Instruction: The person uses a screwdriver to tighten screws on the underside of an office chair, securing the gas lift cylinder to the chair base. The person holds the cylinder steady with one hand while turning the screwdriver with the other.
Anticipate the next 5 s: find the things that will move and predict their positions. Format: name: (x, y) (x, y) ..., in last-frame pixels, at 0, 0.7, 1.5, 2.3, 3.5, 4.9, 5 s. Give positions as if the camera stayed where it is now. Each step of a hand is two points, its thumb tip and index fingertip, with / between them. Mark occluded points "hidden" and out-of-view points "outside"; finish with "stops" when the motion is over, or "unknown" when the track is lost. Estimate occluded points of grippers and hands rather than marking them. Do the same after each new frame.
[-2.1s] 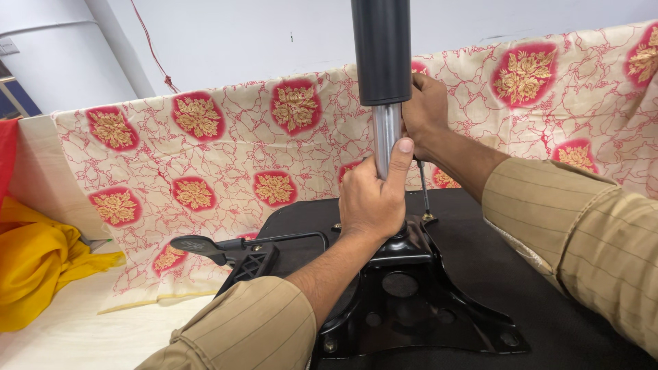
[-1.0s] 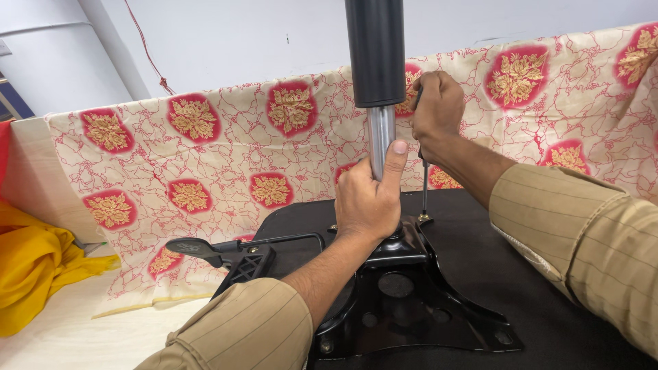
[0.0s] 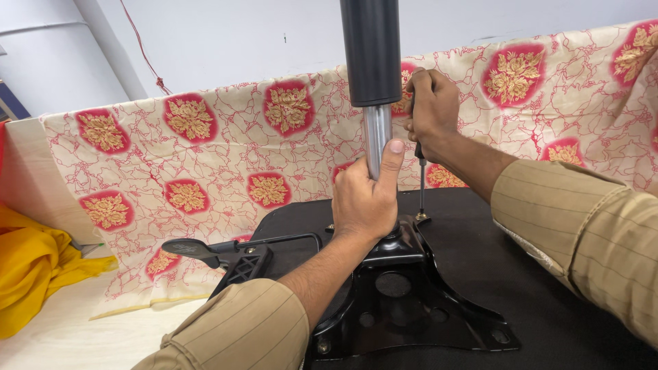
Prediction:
left hand: (399, 143)/(392, 185) (401, 143)/(395, 183) (402, 143)/(399, 180) (402, 143)/(396, 186) (400, 142)/(393, 186) (404, 145)/(403, 147) (403, 144)/(403, 143)
right hand: (417, 74)/(410, 93) (409, 77)/(401, 90) (389, 75)/(384, 99) (408, 70)/(412, 93) (405, 66)/(407, 92) (387, 79)/(380, 106) (395, 77)/(387, 104)

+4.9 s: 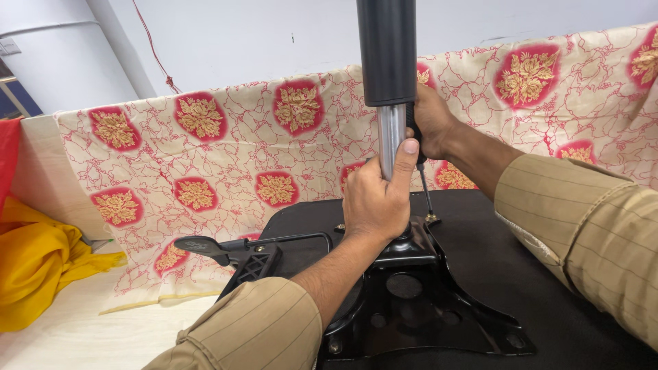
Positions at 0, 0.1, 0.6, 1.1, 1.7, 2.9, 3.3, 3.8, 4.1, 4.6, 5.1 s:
black-handled screwdriver: (419, 154) (422, 152) (424, 150) (426, 151) (434, 150) (420, 154) (420, 156) (422, 152) (422, 157) (430, 148) (424, 150)
left hand: (414, 144)/(412, 147) (413, 144)/(413, 143) (413, 144)/(404, 188) (413, 145)/(404, 188) (410, 142)/(401, 185) (413, 144)/(405, 190) (413, 144)/(411, 145) (414, 143)/(406, 182) stops
right hand: (396, 78)/(389, 106) (404, 76)/(396, 104) (420, 74)/(406, 87) (410, 81)/(411, 100) (433, 75)/(421, 85) (412, 69)/(398, 95) (397, 79)/(390, 102) (405, 77)/(396, 84) (409, 72)/(398, 87) (422, 74)/(423, 93) (415, 70)/(405, 86)

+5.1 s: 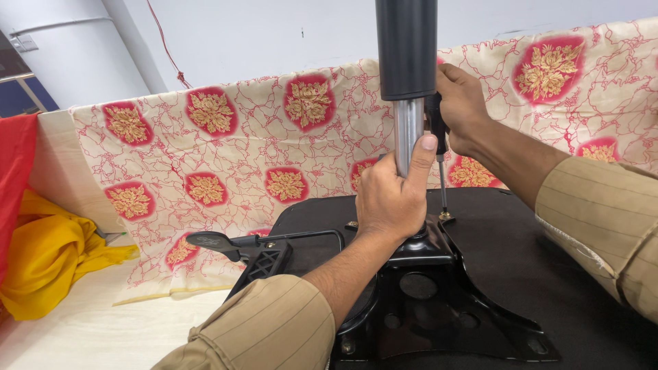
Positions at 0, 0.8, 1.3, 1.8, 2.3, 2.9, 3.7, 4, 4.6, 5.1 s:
right hand: (432, 65)/(421, 81) (448, 55)/(442, 84) (453, 60)/(445, 83) (443, 51)/(433, 92) (450, 58)/(444, 81) (437, 69)/(436, 80) (433, 71)/(430, 93) (458, 64)/(446, 79) (454, 57)/(436, 86) (452, 63)/(436, 80)

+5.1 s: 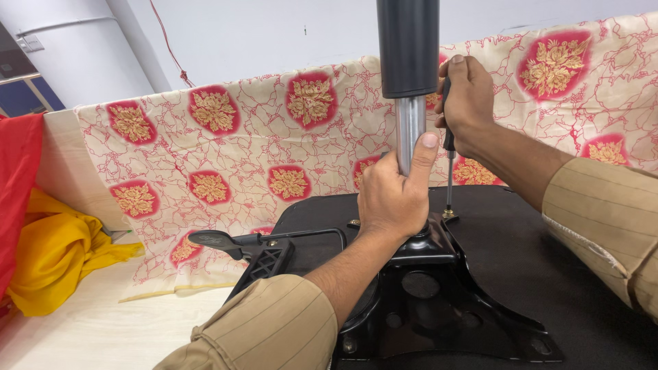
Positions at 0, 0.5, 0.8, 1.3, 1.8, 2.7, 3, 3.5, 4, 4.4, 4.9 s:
left hand: (433, 137)/(425, 182) (433, 138)/(429, 172) (432, 138)/(422, 181) (434, 139)/(430, 168) (436, 137)/(428, 179) (435, 136)/(427, 175) (436, 137)/(426, 183) stops
right hand: (457, 56)/(441, 74) (433, 65)/(435, 80) (454, 59)/(446, 80) (448, 47)/(441, 83) (422, 62)/(417, 78) (432, 61)/(421, 84) (462, 51)/(442, 79) (447, 61)/(441, 87) (467, 62)/(454, 84) (460, 52)/(453, 84) (442, 61)/(429, 84)

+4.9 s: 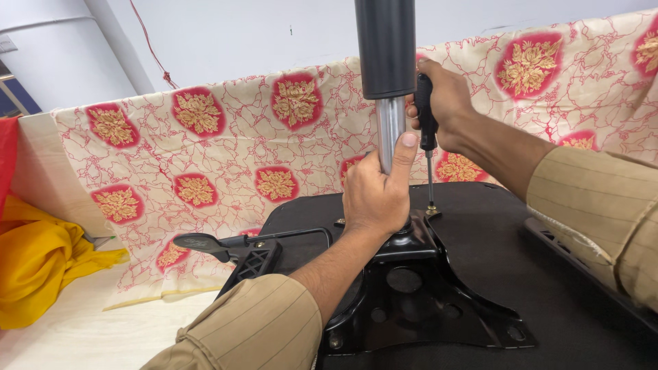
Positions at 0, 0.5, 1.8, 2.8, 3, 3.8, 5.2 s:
black-handled screwdriver: (428, 140) (424, 141) (427, 136) (431, 138) (439, 136) (438, 136) (447, 134)
right hand: (421, 62)/(409, 85) (420, 56)/(413, 92) (436, 53)/(418, 80) (432, 61)/(421, 88) (448, 45)/(436, 86) (452, 67)/(436, 76) (490, 42)/(455, 80)

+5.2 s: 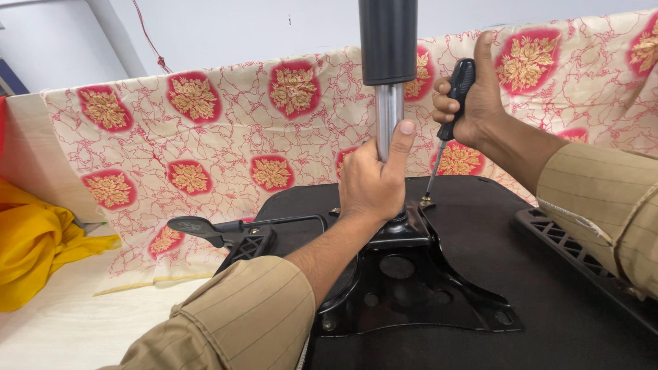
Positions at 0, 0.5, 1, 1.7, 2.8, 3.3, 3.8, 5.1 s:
black-handled screwdriver: (446, 128) (434, 128) (425, 131) (441, 128) (444, 130) (431, 129) (437, 129) (439, 129)
right hand: (493, 37)/(456, 73) (451, 49)/(434, 66) (418, 47)/(414, 73) (455, 38)/(441, 75) (446, 52)/(459, 63) (441, 49)/(426, 60) (429, 64)/(438, 66) (457, 67)/(450, 59)

